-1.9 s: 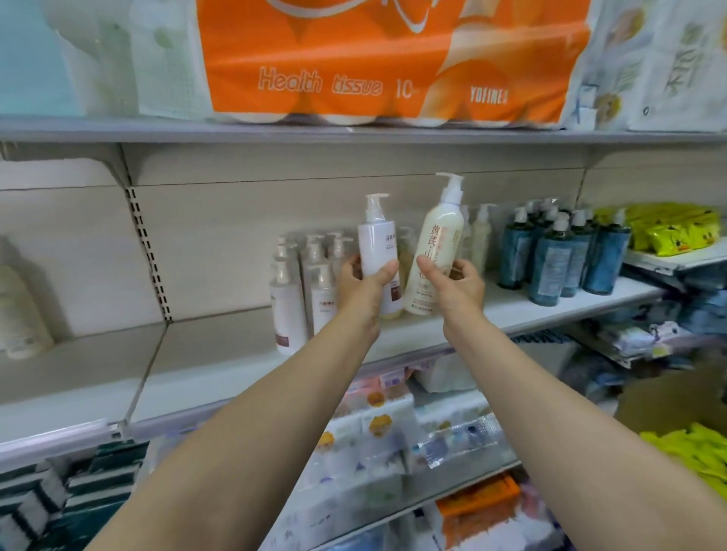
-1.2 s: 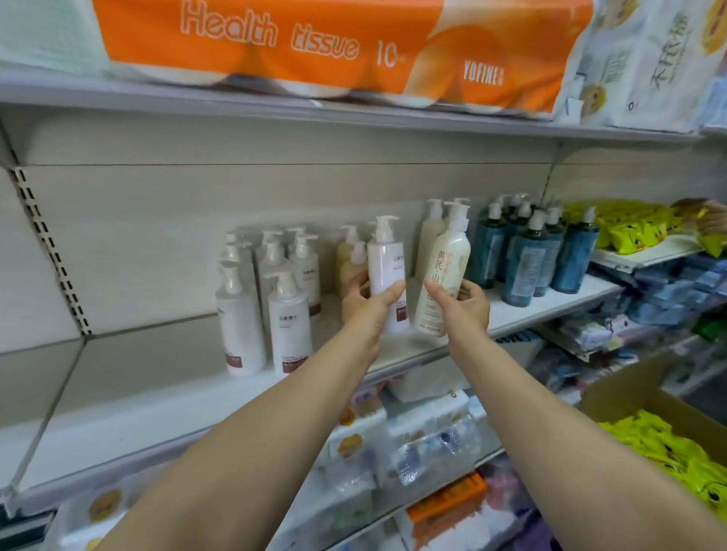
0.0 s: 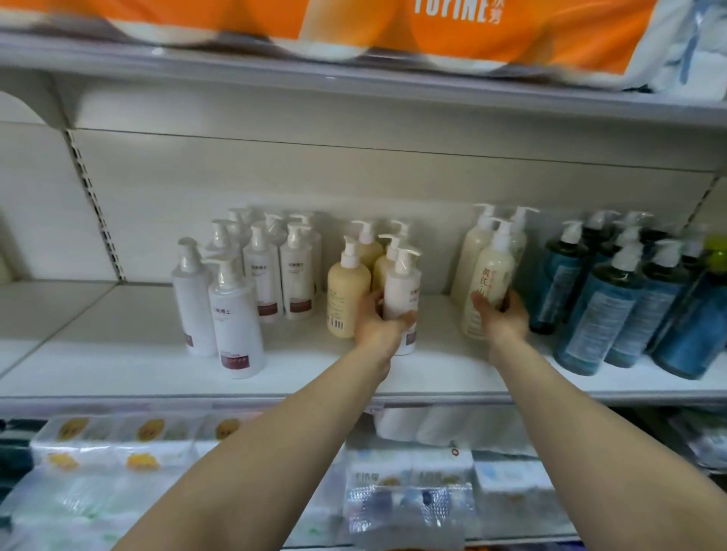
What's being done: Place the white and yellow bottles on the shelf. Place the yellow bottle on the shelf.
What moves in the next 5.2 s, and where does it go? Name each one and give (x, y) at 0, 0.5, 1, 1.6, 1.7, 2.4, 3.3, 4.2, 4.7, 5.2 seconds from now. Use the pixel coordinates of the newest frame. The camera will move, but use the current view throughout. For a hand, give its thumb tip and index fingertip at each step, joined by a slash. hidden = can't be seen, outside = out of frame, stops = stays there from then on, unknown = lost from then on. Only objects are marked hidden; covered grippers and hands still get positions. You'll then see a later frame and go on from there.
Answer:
tall pale yellow pump bottle: outside outside outside outside outside outside outside outside (158, 269) (368, 299)
left hand: (417, 314)/(395, 293) (414, 318)/(395, 299) (370, 251)/(344, 245) (122, 191)/(110, 186) (75, 198)/(62, 191) outside outside outside (108, 276)/(114, 279) (329, 312)/(342, 304)
right hand: (474, 291)/(494, 287) (476, 295)/(506, 304) (428, 232)/(453, 236) (192, 179)/(229, 169) (147, 174)/(187, 164) outside outside outside (115, 304)/(162, 278) (334, 345)/(371, 307)

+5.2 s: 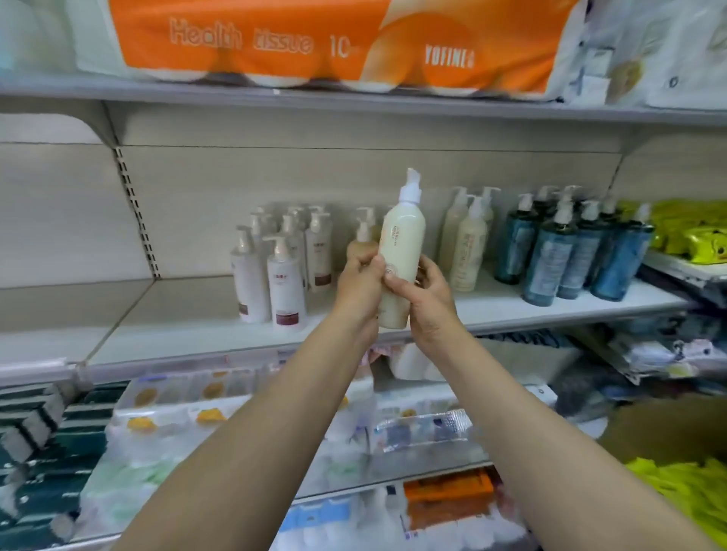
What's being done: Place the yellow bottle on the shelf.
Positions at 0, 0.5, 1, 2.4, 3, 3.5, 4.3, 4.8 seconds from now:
white pump bottle with maroon label: (414, 262) (414, 262) (411, 262) (391, 274) (336, 269) (323, 274) stops
tall pale yellow pump bottle: (399, 252) (467, 252) (480, 260) stops
left hand: (378, 259)/(385, 253) (414, 253)/(404, 253) (418, 266)/(396, 262) (389, 289)/(371, 275) (329, 291)/(344, 287) (334, 277)/(339, 282) (510, 268)/(497, 265) (495, 266)/(470, 268)
right hand: (383, 281)/(402, 257) (446, 268)/(480, 250) (459, 273)/(493, 259) (394, 290)/(394, 272) (325, 291)/(340, 275) (335, 280)/(342, 278) (525, 272)/(521, 272) (519, 269)/(514, 266)

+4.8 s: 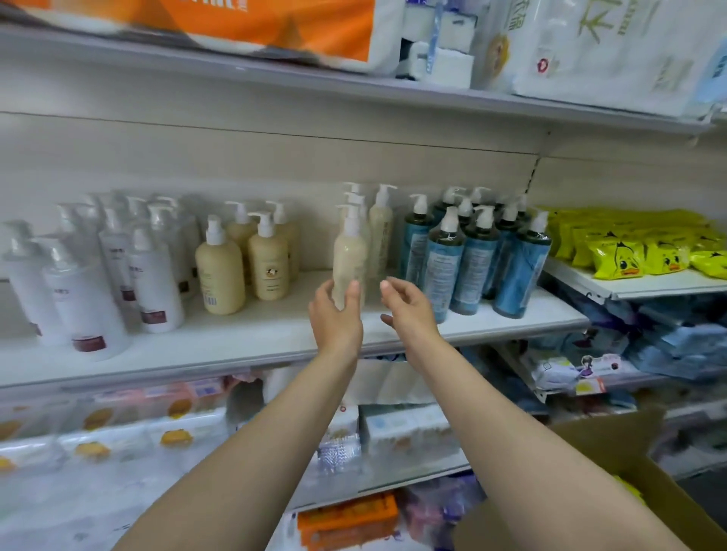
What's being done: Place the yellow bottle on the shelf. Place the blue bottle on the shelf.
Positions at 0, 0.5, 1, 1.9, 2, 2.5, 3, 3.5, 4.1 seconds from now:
tall pale yellow pump bottle: (350, 264) (351, 262) (352, 263) (314, 252) stops
left hand: (353, 278)/(333, 279) (358, 263)/(332, 252) (373, 274)/(342, 257) (330, 270)/(305, 258) (329, 267)/(306, 255) (321, 273)/(304, 257) (334, 283)/(309, 275) (402, 270)/(396, 258) (412, 264)/(412, 255)
right hand: (384, 282)/(385, 278) (370, 261)/(373, 255) (372, 256)/(365, 257) (364, 261)/(360, 258) (364, 261)/(361, 258) (362, 265)/(360, 258) (362, 260)/(354, 256) (448, 268)/(453, 271) (439, 272)/(445, 263)

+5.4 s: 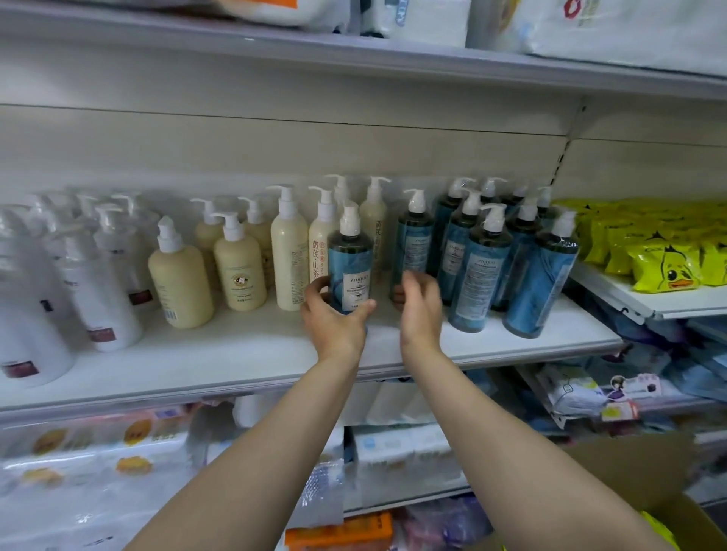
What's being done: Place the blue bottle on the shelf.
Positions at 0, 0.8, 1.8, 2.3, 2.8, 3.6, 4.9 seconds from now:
left hand: (377, 301)/(328, 278) (411, 264)/(395, 251) (401, 246)/(401, 255) (394, 245)/(400, 258) (402, 272)/(394, 269) (413, 297)/(391, 274) (415, 285)/(395, 264)
right hand: (405, 274)/(406, 272) (429, 251)/(413, 261) (432, 268)/(432, 262) (420, 280)/(423, 268) (412, 295)/(423, 276) (413, 305)/(424, 285) (475, 306)/(500, 298)

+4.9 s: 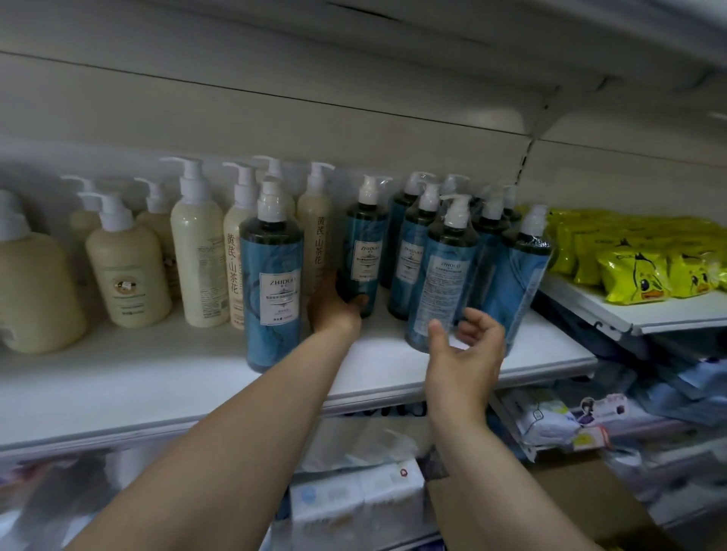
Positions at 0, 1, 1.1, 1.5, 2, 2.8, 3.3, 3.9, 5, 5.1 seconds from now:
blue pump bottle: (363, 252) (369, 239) (369, 237) (369, 233) (370, 233) (367, 219) stops
blue pump bottle: (443, 282) (434, 281) (433, 281) (433, 278) (436, 277) (433, 294) (432, 302) (412, 295) (391, 243) (391, 242)
left hand: (366, 295)/(343, 271) (368, 277)/(340, 259) (368, 275)/(344, 257) (368, 270)/(350, 261) (373, 271)/(340, 271) (427, 317)/(388, 299) (400, 323)/(375, 301) (393, 327)/(365, 293) (380, 281)/(352, 258) (380, 281)/(351, 256)
right hand: (436, 320)/(465, 310) (435, 298)/(454, 287) (450, 296)/(457, 288) (447, 298)/(444, 289) (445, 297)/(442, 288) (426, 327)/(432, 321) (410, 337)/(419, 318) (394, 330)/(407, 314) (412, 287)/(437, 274) (409, 285)/(436, 273)

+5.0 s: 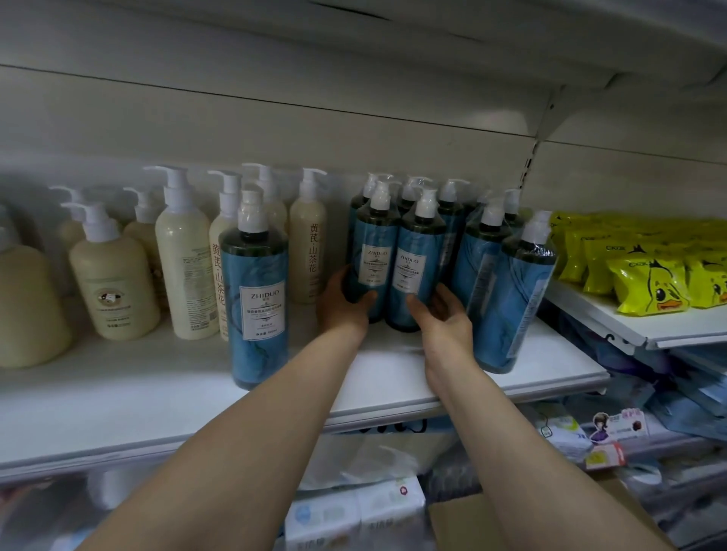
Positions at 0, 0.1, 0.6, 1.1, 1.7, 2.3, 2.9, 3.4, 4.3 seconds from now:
blue pump bottle: (373, 256) (372, 254) (374, 251) (389, 259) stops
blue pump bottle: (515, 300) (515, 300) (515, 300) (515, 300) (515, 292) (484, 303) (382, 293) (359, 279) (347, 292)
left hand: (376, 291)/(347, 266) (376, 290)/(347, 265) (372, 290)/(341, 271) (397, 314)/(383, 284) (424, 317)/(389, 295) (436, 310)/(412, 304) (376, 325)/(354, 294) (364, 321)/(321, 308) (480, 294)/(450, 283)
right hand: (408, 297)/(436, 283) (405, 295)/(434, 282) (393, 290)/(427, 276) (402, 308)/(412, 288) (487, 314)/(537, 312) (452, 338)/(499, 325) (380, 351)/(401, 315) (357, 342)/(386, 298) (495, 299)/(498, 288)

